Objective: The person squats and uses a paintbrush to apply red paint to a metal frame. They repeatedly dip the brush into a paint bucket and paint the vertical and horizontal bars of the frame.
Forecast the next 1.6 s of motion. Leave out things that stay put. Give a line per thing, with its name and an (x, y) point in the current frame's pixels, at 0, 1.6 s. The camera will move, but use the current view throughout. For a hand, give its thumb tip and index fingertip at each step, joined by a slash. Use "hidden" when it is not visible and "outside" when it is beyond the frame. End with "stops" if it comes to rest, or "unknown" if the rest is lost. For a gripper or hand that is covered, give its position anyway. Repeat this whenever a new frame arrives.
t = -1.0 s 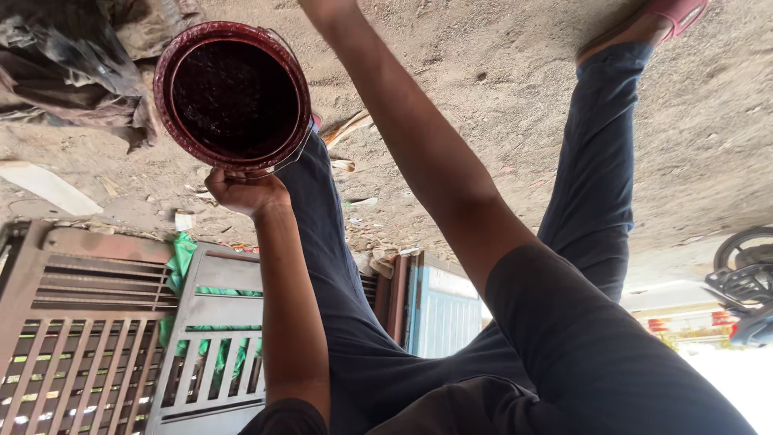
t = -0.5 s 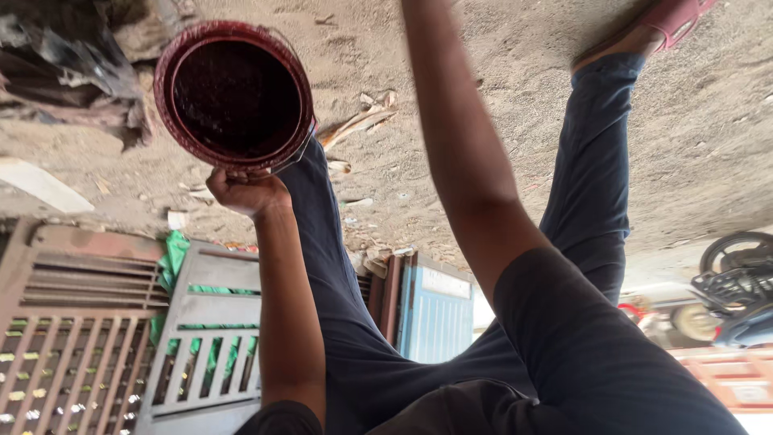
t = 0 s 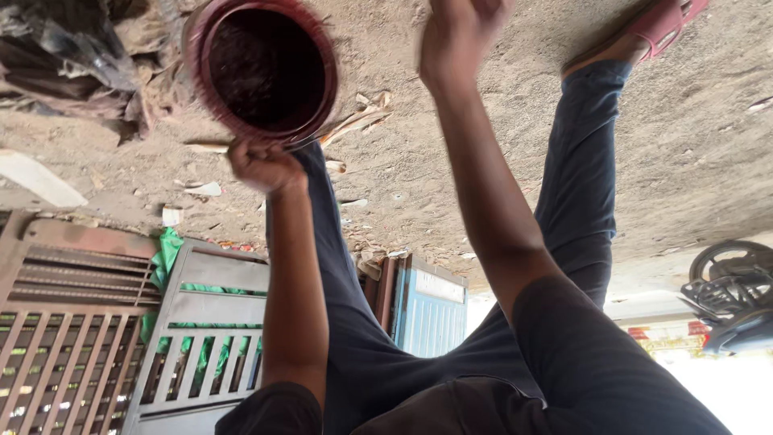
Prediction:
red paint bucket with wire handle: (262, 70) (348, 47)
left hand: (240, 139)/(249, 157) (317, 100)/(318, 122)
right hand: (441, 11)/(434, 23) (458, 90)/(456, 96)

